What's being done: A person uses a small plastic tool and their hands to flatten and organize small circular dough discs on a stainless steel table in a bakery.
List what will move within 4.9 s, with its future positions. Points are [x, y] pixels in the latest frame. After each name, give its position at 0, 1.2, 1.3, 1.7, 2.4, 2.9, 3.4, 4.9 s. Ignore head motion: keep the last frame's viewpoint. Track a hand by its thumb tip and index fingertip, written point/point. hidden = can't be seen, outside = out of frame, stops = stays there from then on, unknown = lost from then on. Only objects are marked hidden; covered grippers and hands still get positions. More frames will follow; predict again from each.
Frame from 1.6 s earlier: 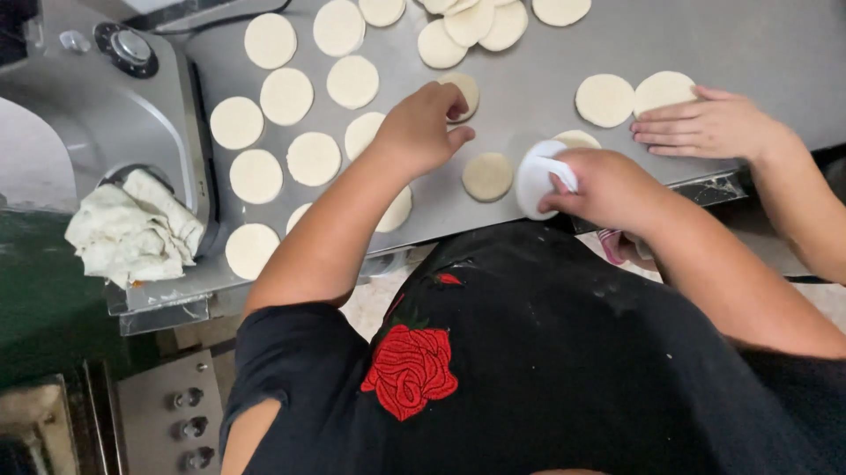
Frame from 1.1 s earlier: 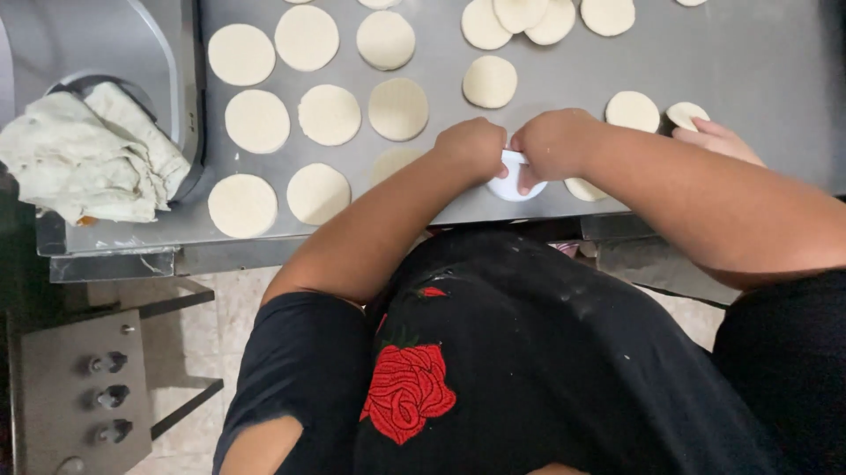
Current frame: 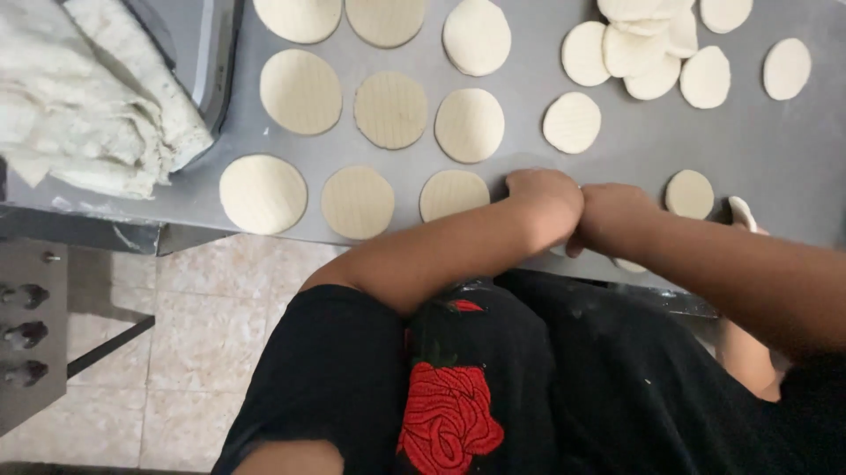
white plastic dough press: hidden [728, 350] [728, 349] [724, 344] [720, 335] [631, 251] [563, 216] [641, 194]
round dough disc: hidden [572, 222] [588, 229] [743, 243] stops
round dough disc: [572, 123] [572, 123] [572, 123] [572, 123] [591, 123] [581, 232] hidden [586, 229]
left hand: [574, 238]/[557, 208] [581, 228]/[583, 207] [605, 236]/[608, 212] [764, 225]/[775, 193] [595, 134]/[587, 111] [586, 224]/[600, 185] [550, 216]/[548, 190] [585, 162]/[571, 141]
right hand: [572, 250]/[588, 235] [689, 370]/[728, 378] [687, 366]/[725, 377] [686, 361]/[722, 371] [698, 347]/[732, 354] [617, 271]/[638, 264] [561, 232]/[568, 205] [620, 235]/[654, 222]

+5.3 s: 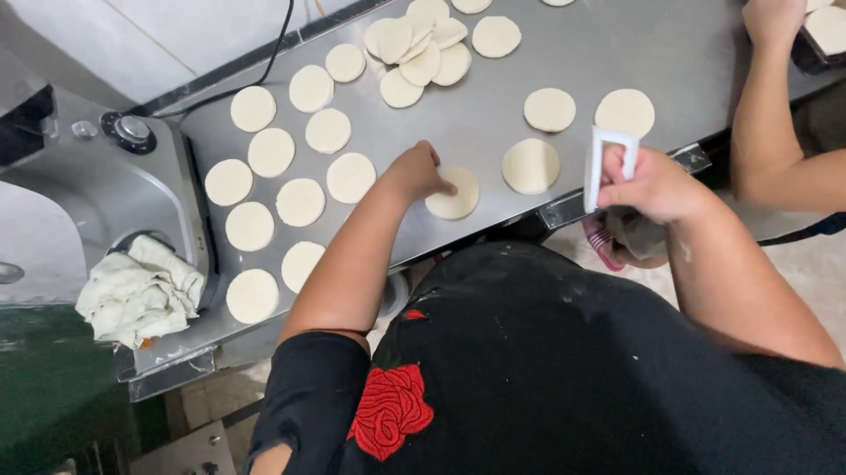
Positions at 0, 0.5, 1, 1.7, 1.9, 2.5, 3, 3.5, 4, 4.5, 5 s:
white plastic dough press: [605, 166] [664, 204] [649, 195] [648, 200] [659, 196] [648, 188] [639, 189] [647, 187] [636, 195] [656, 197] [630, 192]
round dough disc: [452, 193] [459, 187] [544, 126] [595, 75] stops
round dough disc: [389, 38] [389, 38] [389, 38] [389, 38] [389, 38] [399, 37] [406, 157] stops
round dough disc: hidden hidden hidden hidden hidden [417, 25] [417, 25] [413, 33] [457, 16] [582, 62] [582, 62]
left hand: [455, 195]/[435, 169] [462, 196]/[453, 181] [534, 132]/[534, 121] [571, 62]/[574, 48] [518, 42]/[515, 26] [400, 41]/[392, 31] [405, 98]/[403, 87] [424, 28]/[387, 16] [463, 13]/outside [507, 21]/[516, 17] [425, 48]/[414, 26]
right hand: [588, 205]/[617, 187] [648, 239]/[677, 227] [632, 231]/[667, 218] [637, 230]/[667, 224] [645, 230]/[677, 220] [635, 222]/[667, 210] [627, 224]/[658, 211] [634, 223]/[664, 210] [624, 229]/[652, 217] [638, 231]/[671, 219] [615, 225]/[647, 212]

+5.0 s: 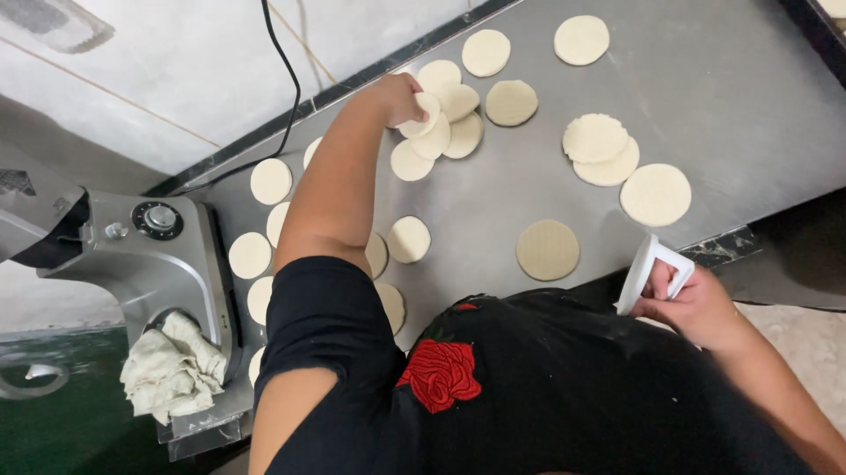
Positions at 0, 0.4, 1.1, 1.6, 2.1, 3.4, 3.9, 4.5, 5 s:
round dough disc: [419, 115] [464, 128] [559, 163] stops
round dough disc: [431, 137] [431, 137] [431, 133] [427, 131] [453, 207] stops
round dough disc: [459, 102] [459, 102] [459, 102] [459, 102] [455, 100] [501, 166] stops
round dough disc: [463, 133] [463, 133] [463, 133] [463, 133] [463, 133] [463, 133] [436, 194] [439, 271] [439, 271]
left hand: [427, 117]/[417, 91] [472, 121]/[467, 108] [459, 140]/[426, 112] [434, 130]/[424, 115] [460, 127]/[448, 117] [457, 134]/[479, 112] [438, 203]/[438, 180] [405, 146]/[388, 136] [406, 171]/[377, 172]

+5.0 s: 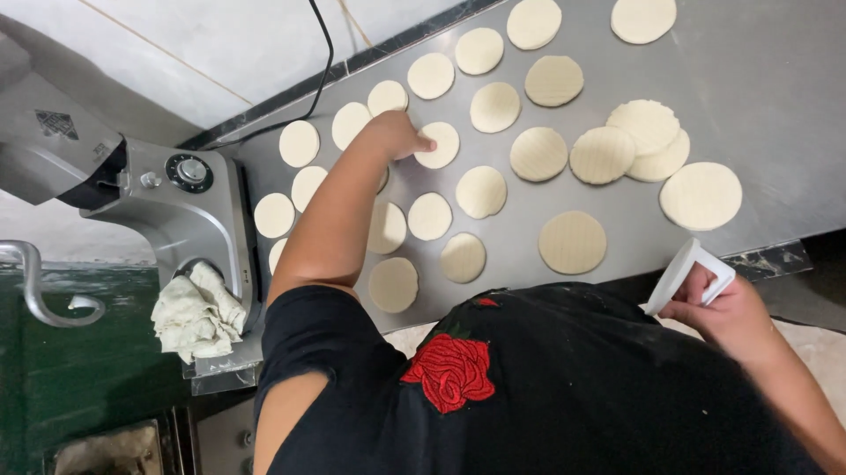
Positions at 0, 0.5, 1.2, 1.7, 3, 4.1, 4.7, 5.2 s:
white plastic dough press: [685, 276] [636, 173] [490, 107] [495, 122] [416, 45] [421, 58] [419, 60] [398, 25]
left hand: [436, 145]/[406, 144] [480, 83]/[473, 69] [483, 120]/[477, 93] [499, 118]/[490, 116] [272, 350]/[263, 360] [235, 328]/[237, 331] [264, 339]/[263, 330] [262, 332]/[264, 328]
right hand: [663, 313]/[699, 307] [616, 217]/[655, 203] [499, 123]/[501, 105] [507, 133]/[504, 119] [420, 62]/[416, 26] [438, 73]/[436, 54] [436, 73]/[430, 52] [409, 51]/[393, 11]

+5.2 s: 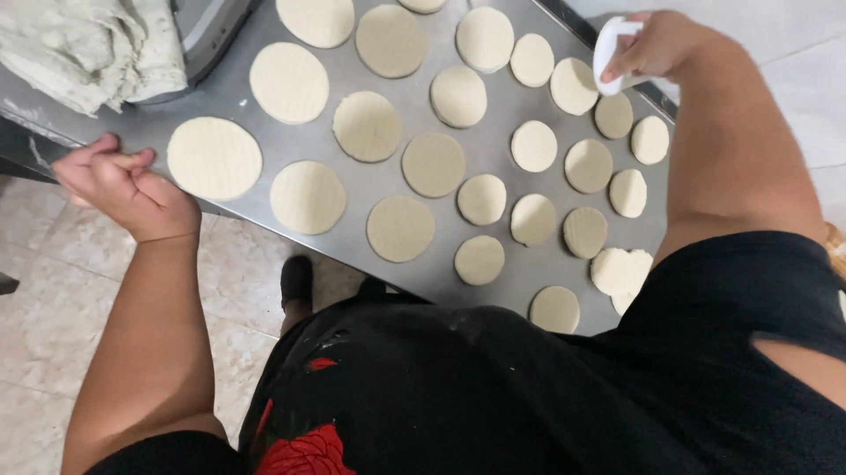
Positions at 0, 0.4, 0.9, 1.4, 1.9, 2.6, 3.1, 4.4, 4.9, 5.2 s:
white plastic dough press: [615, 54] [543, 140] [520, 149] [537, 130] [545, 216] [530, 222] [529, 217] hidden hidden [486, 285]
left hand: [129, 167]/[142, 165] [138, 174]/[148, 169] [126, 168]/[142, 164] [145, 170]/[150, 162] [146, 176]/[153, 167] [130, 168]/[138, 163] [130, 177]/[143, 170] [496, 280]/[485, 264] [497, 274]/[482, 259] [476, 276]/[470, 266]
right hand: [602, 87]/[617, 34] [548, 170]/[547, 136] [529, 174]/[527, 155] [542, 155]/[541, 111] [542, 245]/[547, 212] [540, 252]/[532, 227] [536, 251]/[530, 222] [480, 297]/[491, 274] [483, 317]/[492, 289] [491, 308]/[503, 279]

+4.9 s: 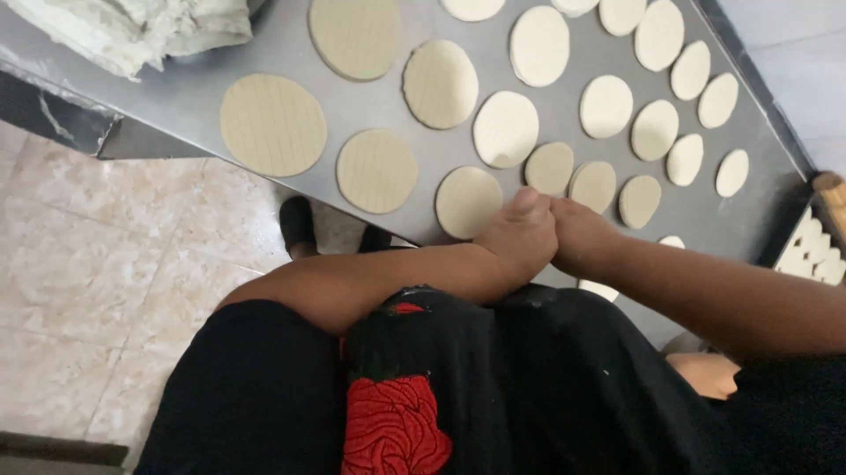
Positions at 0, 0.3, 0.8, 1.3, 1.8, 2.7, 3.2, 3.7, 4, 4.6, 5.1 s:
white plastic dough press: hidden [546, 252] [608, 191] [565, 177] [563, 177] [554, 180] [556, 189] [541, 193] [540, 199] [533, 196] [648, 200]
round dough disc: [506, 128] [506, 128] [506, 128] [506, 128] [508, 142] [449, 94] [441, 83] [441, 83] [441, 83] [441, 83] hidden
left hand: [551, 239]/[537, 223] [543, 246]/[537, 236] [559, 154]/[562, 144] [527, 120]/[558, 116] [533, 134]/[532, 124] [467, 89]/[475, 62] [553, 187]/[553, 150] [538, 179]/[536, 164] [559, 148]/[547, 151] [549, 166]/[534, 147] [653, 198]/[665, 175]
right hand: [532, 277]/[543, 251] [544, 271]/[559, 244] [592, 219]/[622, 212] [551, 201]/[568, 189] [549, 205]/[571, 192] [544, 206]/[557, 192] [567, 215]/[568, 198] [554, 224]/[564, 194] [545, 217]/[557, 184] [538, 210]/[547, 183] [611, 234]/[640, 210]

